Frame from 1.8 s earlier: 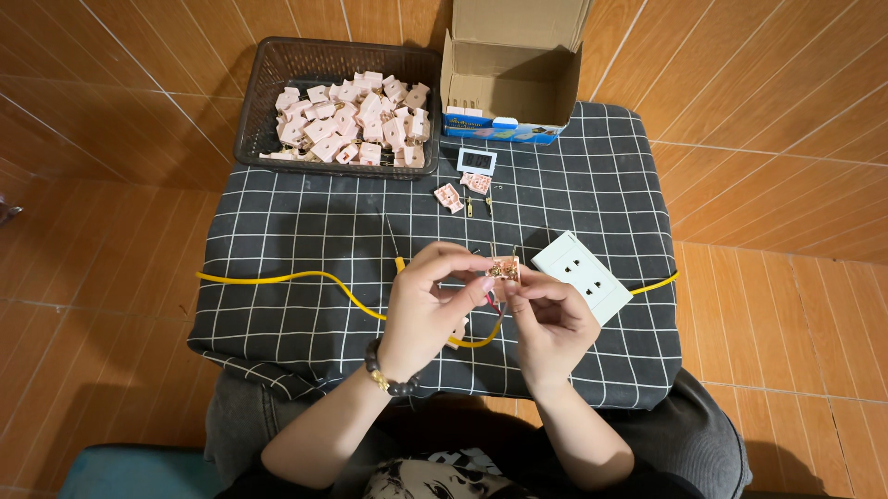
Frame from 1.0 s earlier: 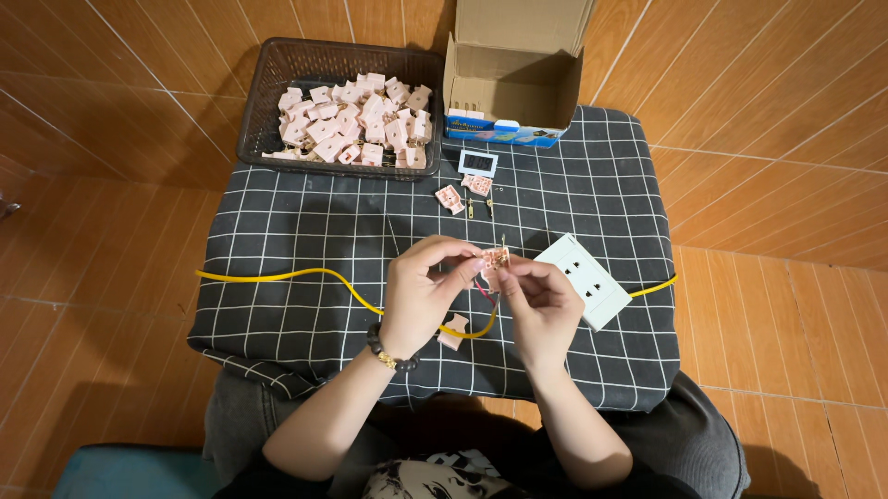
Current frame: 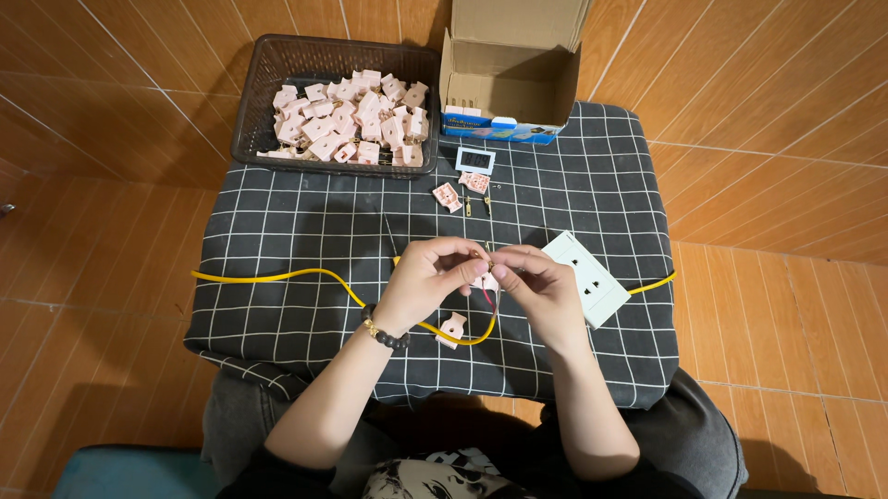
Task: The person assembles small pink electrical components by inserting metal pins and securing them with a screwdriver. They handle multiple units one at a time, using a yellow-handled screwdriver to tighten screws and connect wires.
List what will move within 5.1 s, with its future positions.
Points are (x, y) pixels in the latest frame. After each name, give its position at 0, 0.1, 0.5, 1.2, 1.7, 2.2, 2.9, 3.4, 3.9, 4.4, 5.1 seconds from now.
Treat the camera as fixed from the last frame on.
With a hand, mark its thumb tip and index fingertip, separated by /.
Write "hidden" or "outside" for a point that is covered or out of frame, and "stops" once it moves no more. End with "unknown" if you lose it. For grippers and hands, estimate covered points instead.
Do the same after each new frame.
left hand: (485, 262)/(487, 257) (487, 265)/(489, 262) (482, 259)/(484, 251) (474, 264)/(483, 255) (483, 280)/(491, 277) (482, 277)/(490, 279) (483, 278)/(493, 279) (480, 273)/(487, 276) (477, 277)/(486, 280) (483, 290)/(490, 294) (476, 280)/(489, 281)
right hand: (494, 266)/(489, 254) (492, 272)/(487, 261) (476, 282)/(479, 277) (489, 286)/(479, 298) (495, 289)/(488, 306) (498, 285)/(509, 242) (491, 287)/(495, 273) (491, 283)/(495, 276) (494, 290)/(492, 283) (491, 305)/(493, 304) (484, 311)/(494, 285)

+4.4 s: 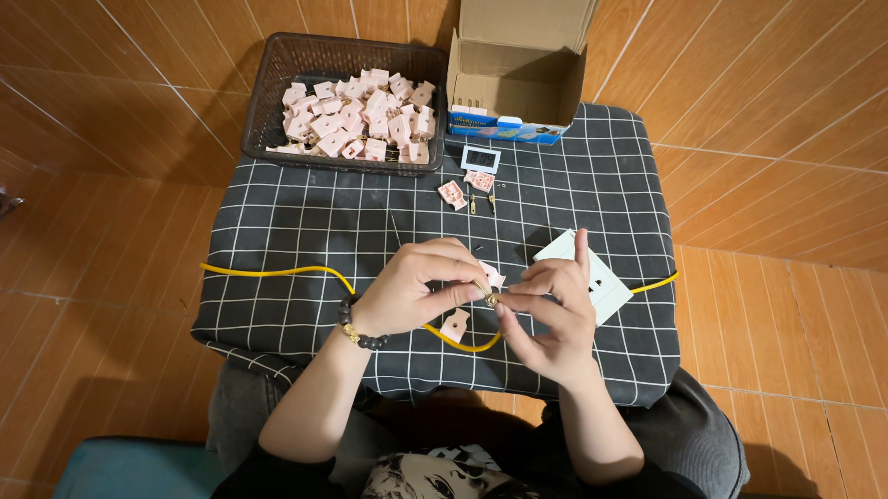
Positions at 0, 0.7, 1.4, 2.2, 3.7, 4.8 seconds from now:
pink plug housing half: (491, 274) (491, 274) (491, 274) hidden hidden (507, 224)
yellow cable with brass pins on its wires: (348, 287) (358, 298) (354, 299) (358, 308) (359, 303) (341, 277)
left hand: (486, 286)/(493, 290) (479, 275)/(492, 277) (469, 261)/(483, 267) (477, 261)/(491, 261) (494, 281)/(492, 280) (472, 258)/(473, 258)
right hand: (494, 301)/(495, 300) (486, 307)/(497, 281) (517, 281)/(511, 277) (533, 268)/(523, 266) (494, 278)/(494, 258) (495, 257)/(489, 253)

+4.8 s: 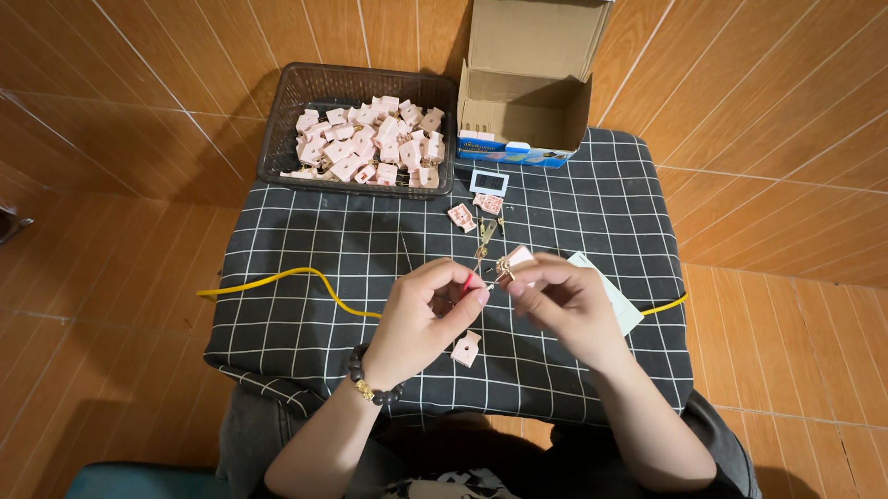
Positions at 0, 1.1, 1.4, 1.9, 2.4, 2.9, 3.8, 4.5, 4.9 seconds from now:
pink plug housing half: (518, 259) (539, 258) (543, 261) (544, 277) (552, 255) (511, 263) (495, 274) (492, 289) (493, 292)
right hand: (505, 289)/(498, 285) (525, 276)/(515, 282) (528, 281)/(520, 285) (523, 293)/(511, 290) (547, 262)/(555, 229) (511, 276)/(506, 252) (509, 273)/(497, 258) (484, 317)/(485, 264) (488, 319)/(493, 267)

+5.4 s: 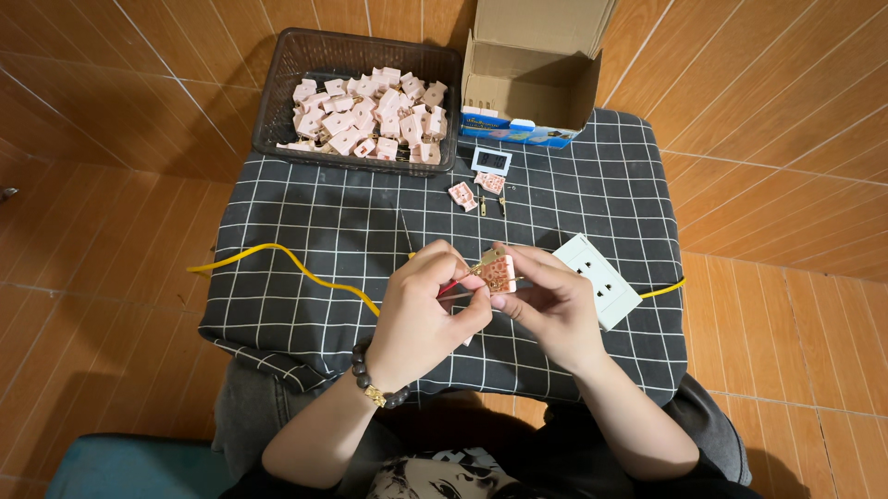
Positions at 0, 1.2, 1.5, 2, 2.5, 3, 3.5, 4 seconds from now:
left hand: (486, 285)/(475, 290) (496, 275)/(500, 257) (490, 273)/(496, 266) (484, 276)/(501, 265) (490, 277)/(502, 263) (487, 276)/(496, 271) (490, 279)/(499, 276) (483, 279)/(496, 278)
right hand: (490, 303)/(499, 251) (501, 268)/(493, 272) (499, 271)/(491, 271) (500, 274)/(492, 271) (499, 284)/(492, 282) stops

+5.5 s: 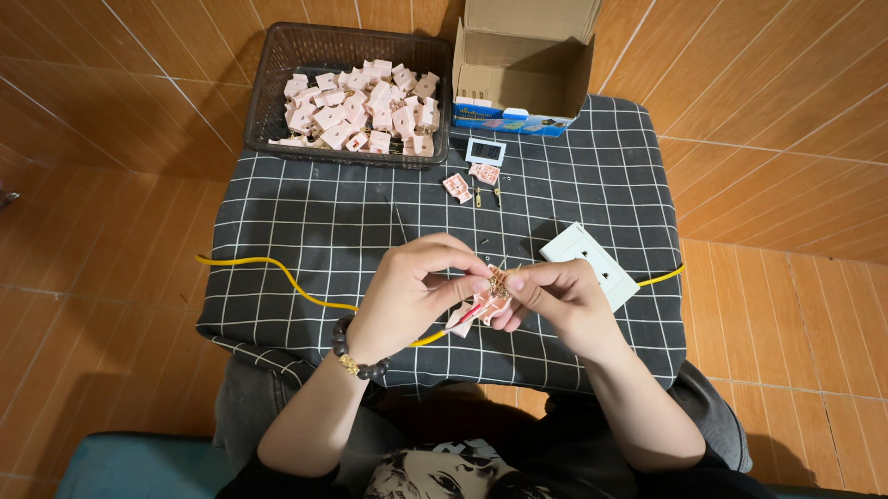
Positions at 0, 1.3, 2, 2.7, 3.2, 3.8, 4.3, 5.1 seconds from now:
pink plug housing half: (493, 301) (502, 318) (502, 302) (504, 294) (502, 292) (504, 297) (502, 293) (474, 249)
yellow cable with brass pins on its wires: (343, 306) (322, 319) (343, 314) (345, 319) (344, 320) (349, 321) (351, 323) (344, 310)
left hand: (488, 281)/(490, 273) (496, 297)/(500, 282) (499, 301)/(499, 227) (494, 281)/(486, 249) (493, 281)/(483, 247) (496, 288)/(503, 279) (492, 283)/(508, 274) (460, 244)/(468, 225)
right hand: (507, 277)/(490, 290) (513, 287)/(511, 323) (513, 277)/(510, 311) (509, 257)/(507, 260) (514, 255)/(497, 255) (514, 252)/(496, 258) (515, 249)/(495, 253) (431, 326)/(426, 315)

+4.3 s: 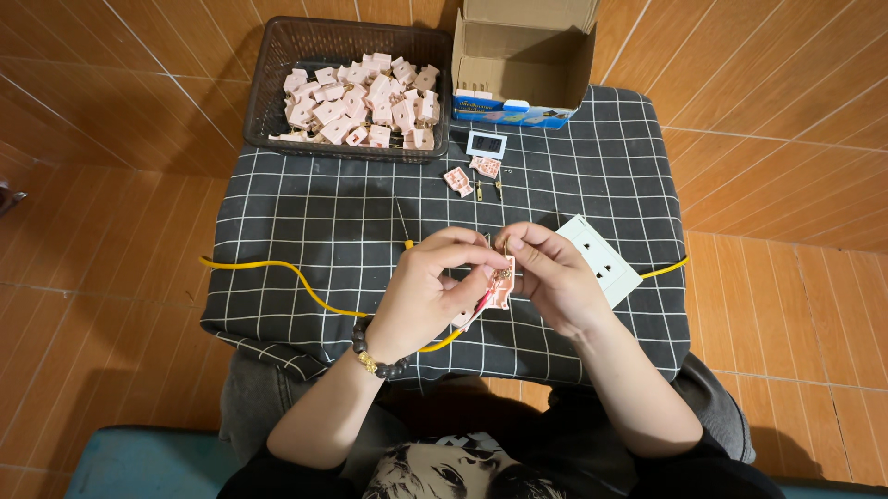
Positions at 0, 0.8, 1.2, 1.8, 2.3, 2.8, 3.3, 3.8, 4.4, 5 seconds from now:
pink plug housing half: (499, 283) (470, 238) (444, 225) (459, 230) (461, 230) (463, 232) (469, 236) (482, 239) (469, 243) (468, 248)
yellow cable with brass pins on its wires: (348, 313) (341, 300) (393, 330) (340, 283) (344, 282) (345, 284) (340, 294) (335, 299) (333, 299) (325, 306)
left hand: (489, 272)/(505, 263) (457, 233)/(464, 214) (434, 218)/(435, 195) (448, 227)/(447, 202) (450, 230)/(449, 205) (453, 231)/(450, 206) (455, 234)/(464, 223) (468, 242)/(475, 228) (467, 248)/(471, 226) (461, 250)/(464, 230)
right hand: (513, 239)/(493, 243) (429, 316)/(424, 306) (470, 283)/(442, 291) (499, 260)/(491, 263) (521, 237)/(490, 231) (511, 251)/(500, 242) (478, 263)/(491, 255) (476, 263)/(492, 246) (519, 240)/(508, 228) (511, 261)/(509, 242)

